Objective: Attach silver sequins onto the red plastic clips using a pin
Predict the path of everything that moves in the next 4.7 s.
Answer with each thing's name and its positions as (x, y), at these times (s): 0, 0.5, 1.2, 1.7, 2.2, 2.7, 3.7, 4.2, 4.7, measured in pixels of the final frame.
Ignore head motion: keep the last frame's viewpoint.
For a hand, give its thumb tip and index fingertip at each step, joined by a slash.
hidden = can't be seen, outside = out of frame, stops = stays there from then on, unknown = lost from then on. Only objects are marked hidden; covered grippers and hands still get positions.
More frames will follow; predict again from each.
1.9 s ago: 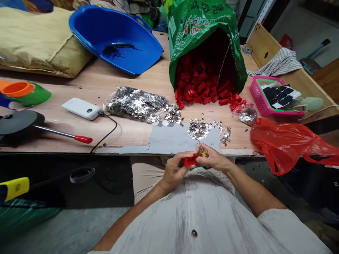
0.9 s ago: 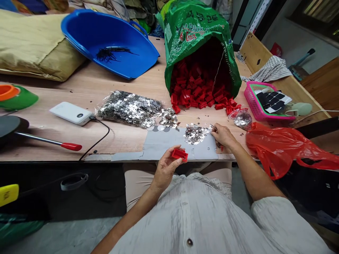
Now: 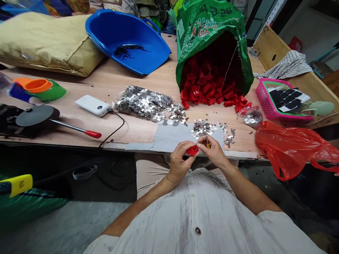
red plastic clip: (193, 150) (191, 147) (192, 148) (188, 145) (189, 145) (189, 146) (189, 152) (191, 161) hidden
yellow-handled pin tool: (208, 144) (206, 145) hidden hidden (197, 150) (196, 150) hidden hidden hidden
left hand: (197, 154)/(196, 145) (196, 152)/(193, 143) (197, 153)/(194, 144) (193, 150)/(192, 139) (192, 151)/(195, 143) (192, 151)/(194, 145) (187, 145)/(188, 148) (191, 154)/(187, 159) (188, 161)/(185, 156)
right hand: (197, 145)/(199, 144) (198, 145)/(197, 145) (199, 144)/(198, 144) (201, 146)/(196, 141) (199, 151)/(195, 150) (199, 152)/(194, 151) (195, 155)/(188, 146) (202, 136)/(197, 135) (208, 105)/(215, 98)

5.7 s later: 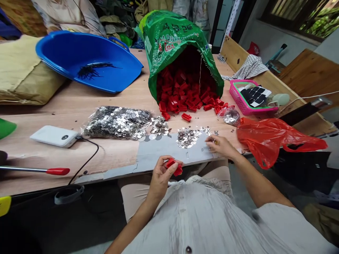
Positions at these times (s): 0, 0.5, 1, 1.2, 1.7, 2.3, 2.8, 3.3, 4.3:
red plastic clip: (174, 167) (175, 164) (177, 166) (178, 163) (180, 164) (180, 164) (180, 165) (182, 168) (172, 164)
yellow-handled pin tool: (214, 141) (218, 142) (221, 143) (222, 144) (195, 156) (196, 156) (197, 155) (193, 160) hidden
left hand: (178, 164)/(174, 159) (175, 163)/(175, 154) (182, 168)/(173, 162) (185, 168)/(177, 159) (187, 167)/(181, 156) (187, 167)/(182, 156) (186, 169)/(181, 159) (188, 170)/(186, 161) (175, 167)/(171, 158)
right hand: (207, 144)/(206, 144) (216, 146)/(215, 144) (219, 145)/(216, 144) (215, 144)/(213, 143) (187, 157)/(187, 158) (190, 160)/(184, 160) (189, 159)/(189, 158) (184, 165)/(189, 161) (196, 141)/(195, 142)

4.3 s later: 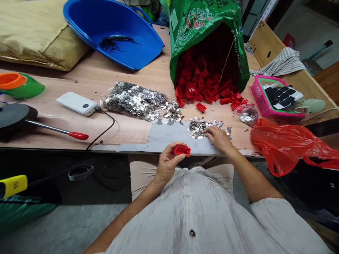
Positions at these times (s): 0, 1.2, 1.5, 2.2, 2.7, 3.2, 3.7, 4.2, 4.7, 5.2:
red plastic clip: (182, 150) (189, 149) (191, 149) (182, 146) (182, 146) (181, 146) (183, 153) (184, 160) hidden hidden
red plastic clip: (201, 107) (201, 107) (201, 107) (201, 107) (201, 107) (201, 107) (201, 107) (201, 107) (200, 108) (186, 145)
yellow-handled pin tool: hidden (205, 146) (205, 149) (193, 149) (191, 148) hidden hidden hidden hidden hidden
left hand: (185, 154)/(182, 145) (191, 151)/(191, 140) (193, 153)/(191, 142) (188, 151)/(190, 142) (187, 151)/(189, 143) (188, 152)/(187, 144) (180, 146)/(181, 150) (184, 154)/(181, 159) (187, 163)/(185, 160) (186, 149)/(181, 140)
right hand: (207, 134)/(206, 134) (195, 149)/(199, 150) (194, 154)/(200, 150) (195, 150)/(191, 149) (194, 151)/(190, 150) (195, 149)/(191, 147) (190, 156)/(183, 147) (198, 137)/(193, 135) (202, 113)/(202, 110) (192, 153)/(190, 152)

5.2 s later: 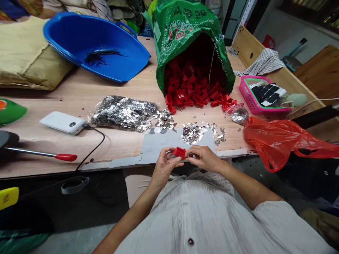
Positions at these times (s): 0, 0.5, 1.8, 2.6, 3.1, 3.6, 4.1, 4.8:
red plastic clip: (180, 152) (181, 158) (183, 165) (185, 167) (185, 171) (182, 164) (177, 159) (178, 158)
left hand: (181, 157)/(175, 148) (184, 161)/(181, 154) (189, 165)/(189, 155) (191, 167)/(191, 159) (190, 175)/(189, 165) (184, 169)/(183, 158) (179, 162)/(177, 147) (181, 160)/(178, 145)
right hand: (187, 159)/(185, 159) (228, 135)/(225, 133) (193, 159)/(187, 160) (190, 161)/(195, 158) (192, 168)/(196, 162) (200, 142)/(200, 141) (202, 139)/(203, 139) (194, 152)/(192, 153)

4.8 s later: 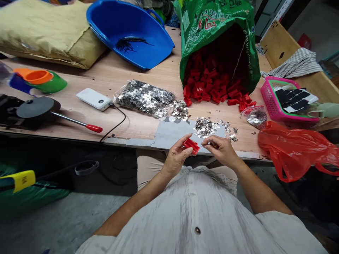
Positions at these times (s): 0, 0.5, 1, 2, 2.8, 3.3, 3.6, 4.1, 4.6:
red plastic clip: (191, 146) (194, 147) (189, 144) (188, 144) (192, 149) (189, 151) (187, 157) hidden hidden
red plastic clip: (188, 102) (188, 102) (188, 102) (188, 102) (188, 102) (188, 102) (188, 102) (188, 102) (194, 108)
yellow-handled pin tool: (212, 144) hidden hidden (196, 147) hidden hidden hidden hidden hidden
left hand: (192, 149)/(191, 135) (195, 150)/(196, 136) (194, 150)/(192, 136) (192, 149)/(194, 142) (189, 144)/(188, 149) (186, 143)/(187, 148) (187, 151)/(186, 155) unknown
right hand: (205, 144)/(203, 145) (201, 153)/(198, 154) (205, 146)/(199, 139) (198, 149)/(195, 149) (199, 154)/(193, 144) (196, 150)/(189, 145) (199, 143)/(193, 141) (193, 113)/(189, 106) (199, 113)/(196, 113)

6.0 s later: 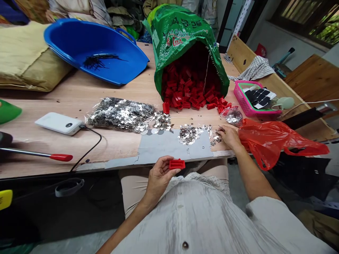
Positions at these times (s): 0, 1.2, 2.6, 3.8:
left hand: (180, 170)/(173, 160) (180, 164)/(176, 157) (183, 171)/(182, 163) (176, 165)/(174, 154)
right hand: (219, 132)/(218, 132) (196, 149)/(195, 149) (182, 165)/(188, 160) (198, 138)/(198, 139)

